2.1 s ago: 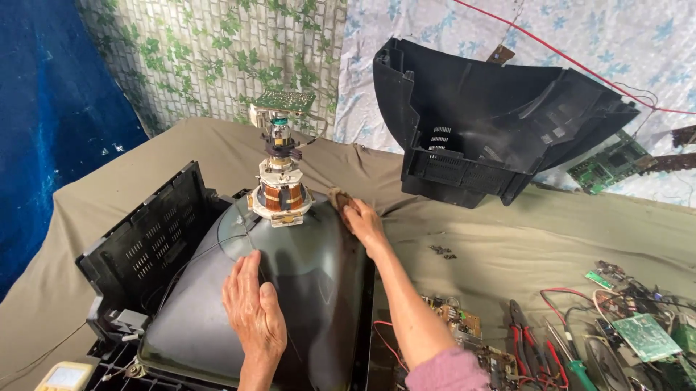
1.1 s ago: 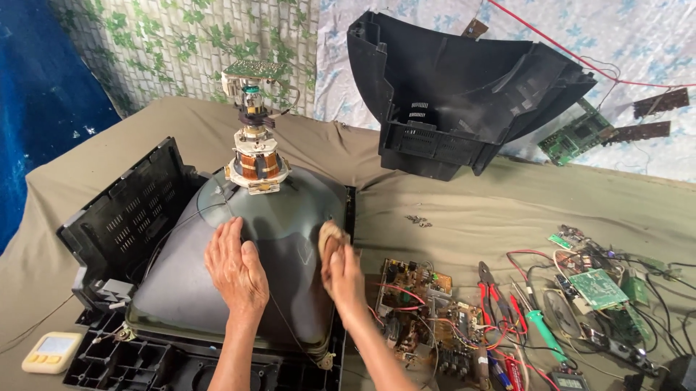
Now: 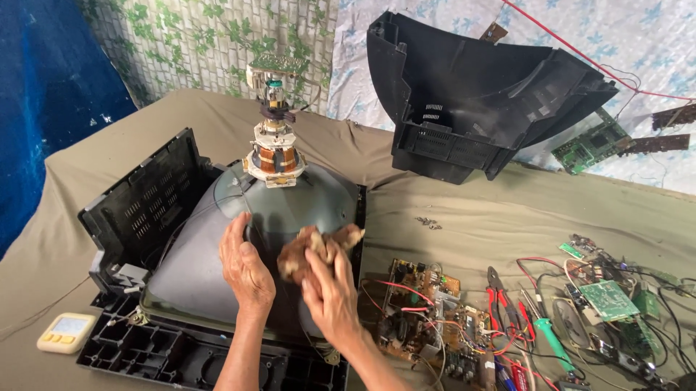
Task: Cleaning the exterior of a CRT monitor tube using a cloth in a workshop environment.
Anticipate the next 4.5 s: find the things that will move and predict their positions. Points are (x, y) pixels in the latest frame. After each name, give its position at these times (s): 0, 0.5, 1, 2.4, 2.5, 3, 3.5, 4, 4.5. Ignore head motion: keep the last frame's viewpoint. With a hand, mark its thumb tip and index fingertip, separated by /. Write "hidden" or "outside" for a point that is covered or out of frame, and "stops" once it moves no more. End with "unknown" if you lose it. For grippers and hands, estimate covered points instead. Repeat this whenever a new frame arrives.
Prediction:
brown and beige cloth: (315, 250) (306, 255) (283, 235) (280, 257) (272, 255) (196, 237) (251, 259) (220, 219) (237, 261)
left hand: (243, 247)/(244, 216) (236, 252)/(240, 217) (240, 264)/(244, 230) (298, 289)/(284, 264) (285, 280)/(274, 264) (199, 245)/(185, 247) (263, 281)/(250, 261) (225, 227)/(217, 223) (246, 280)/(234, 269)
right hand: (308, 279)/(310, 252) (301, 294)/(292, 270) (272, 276)/(265, 258) (319, 280)/(320, 251) (312, 279)/(315, 251) (307, 279)/(310, 253) (297, 280)/(310, 247) stops

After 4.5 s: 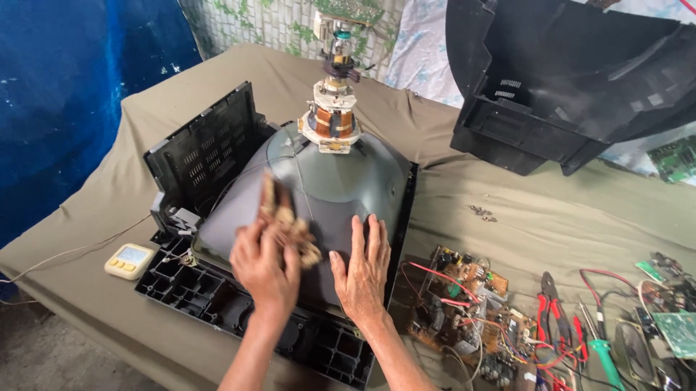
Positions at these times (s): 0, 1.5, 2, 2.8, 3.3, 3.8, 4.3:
brown and beige cloth: (282, 223) (290, 206) (220, 212) (283, 196) (239, 197) (287, 236) (283, 188)
left hand: (288, 243)/(278, 230) (293, 220)/(285, 212) (222, 230)/(215, 228) (284, 211)/(278, 201) (238, 212)/(230, 210) (294, 260)/(285, 244) (283, 204)/(275, 198)

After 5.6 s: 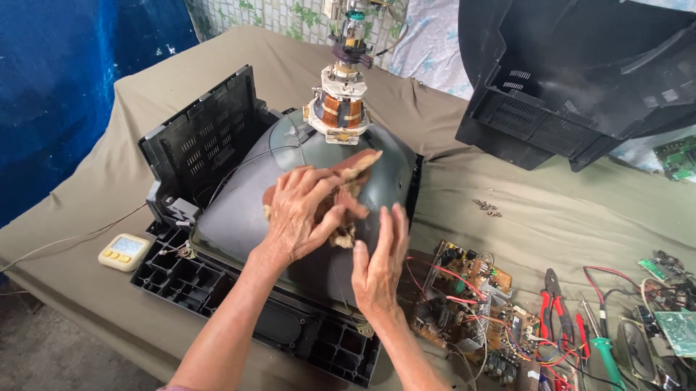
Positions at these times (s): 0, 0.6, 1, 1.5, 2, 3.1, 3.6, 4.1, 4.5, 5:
brown and beige cloth: (340, 193) (339, 175) (351, 206) (369, 161) (360, 221) (389, 117) (401, 130) (417, 160) (409, 186) (350, 210)
left hand: (341, 206)/(341, 186) (278, 174)/(281, 156) (286, 175)/(283, 157) (285, 177)/(285, 159) stops
right hand: (363, 240)/(383, 208) (364, 178)/(366, 153) (365, 221)/(374, 202) (362, 180)/(374, 156) (357, 249)/(370, 217) (385, 121)/(394, 109) (402, 129)/(398, 136) (416, 163)/(410, 170) (407, 195)/(399, 203) (341, 241)/(350, 209)

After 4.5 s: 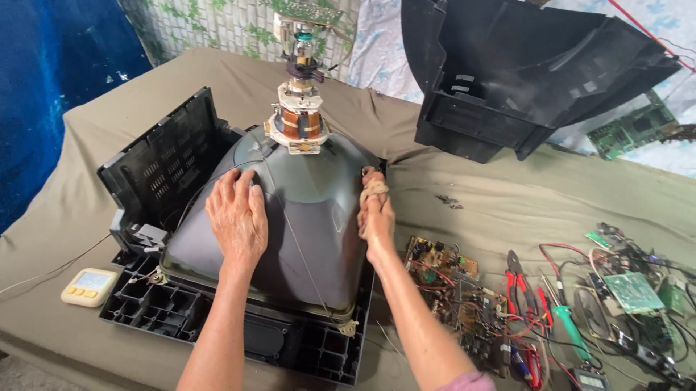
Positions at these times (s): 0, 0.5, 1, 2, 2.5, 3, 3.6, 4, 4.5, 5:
brown and beige cloth: (372, 188) (318, 215) (346, 166) (294, 204) (331, 245) (360, 180) (305, 216) (306, 173) (351, 215) (321, 249)
right hand: (371, 196)/(365, 205) (312, 245)/(317, 214) (345, 181)/(355, 163) (293, 229)/(289, 207) (330, 275)/(332, 248) (360, 197)/(370, 182) (303, 241)/(296, 220) (312, 191)/(309, 171) (350, 235)/(358, 218) (319, 276)/(324, 253)

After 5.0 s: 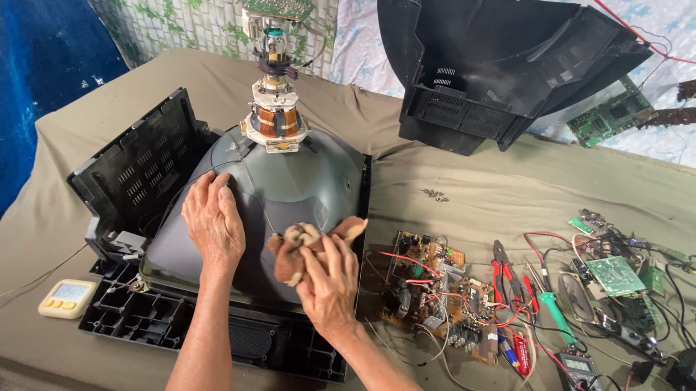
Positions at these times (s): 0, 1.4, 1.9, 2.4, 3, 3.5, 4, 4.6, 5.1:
brown and beige cloth: (304, 245) (256, 254) (321, 243) (321, 177) (265, 196) (314, 252) (280, 217) (250, 208) (269, 212)
left hand: (220, 193)/(228, 176) (138, 202)/(191, 170) (171, 197)/(207, 172) (211, 197)/(227, 177) (211, 198)/(226, 180) (209, 198)/(226, 182) (210, 198)/(227, 181) (218, 211)/(208, 181) (286, 246)/(261, 214)
right hand: (303, 273)/(308, 249) (260, 285)/(247, 264) (323, 267)/(327, 242) (326, 198)/(329, 177) (264, 219)/(259, 199) (315, 281)/(317, 253) (281, 240)/(275, 219) (250, 242)/(242, 201) (326, 206)/(330, 178)

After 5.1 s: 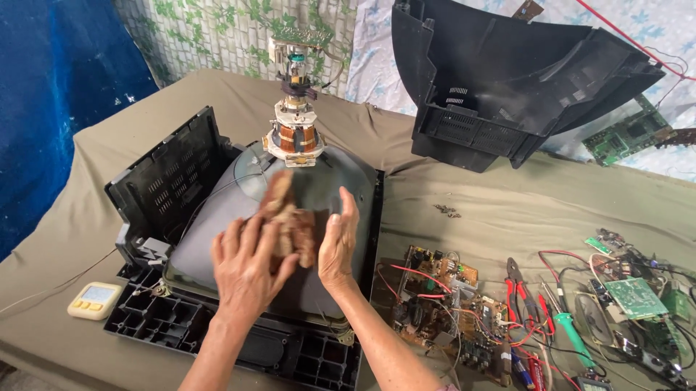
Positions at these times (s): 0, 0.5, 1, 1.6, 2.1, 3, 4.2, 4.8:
brown and beige cloth: (285, 222) (247, 205) (202, 215) (245, 217) (245, 190) (207, 135) (241, 148) (255, 129)
left hand: (299, 254)/(278, 224) (270, 231)/(245, 202) (216, 226)/(193, 220) (261, 236)/(243, 219) (251, 211)/(239, 186) (210, 147)/(200, 137) (236, 158)/(235, 161) (249, 127)/(253, 130)
right hand: (339, 217)/(343, 191) (323, 216)/(326, 192) (323, 217)/(324, 195) (321, 214)/(325, 194) (320, 215)/(324, 195) (314, 214)/(319, 192) (311, 213)/(317, 192) (308, 212)/(315, 190)

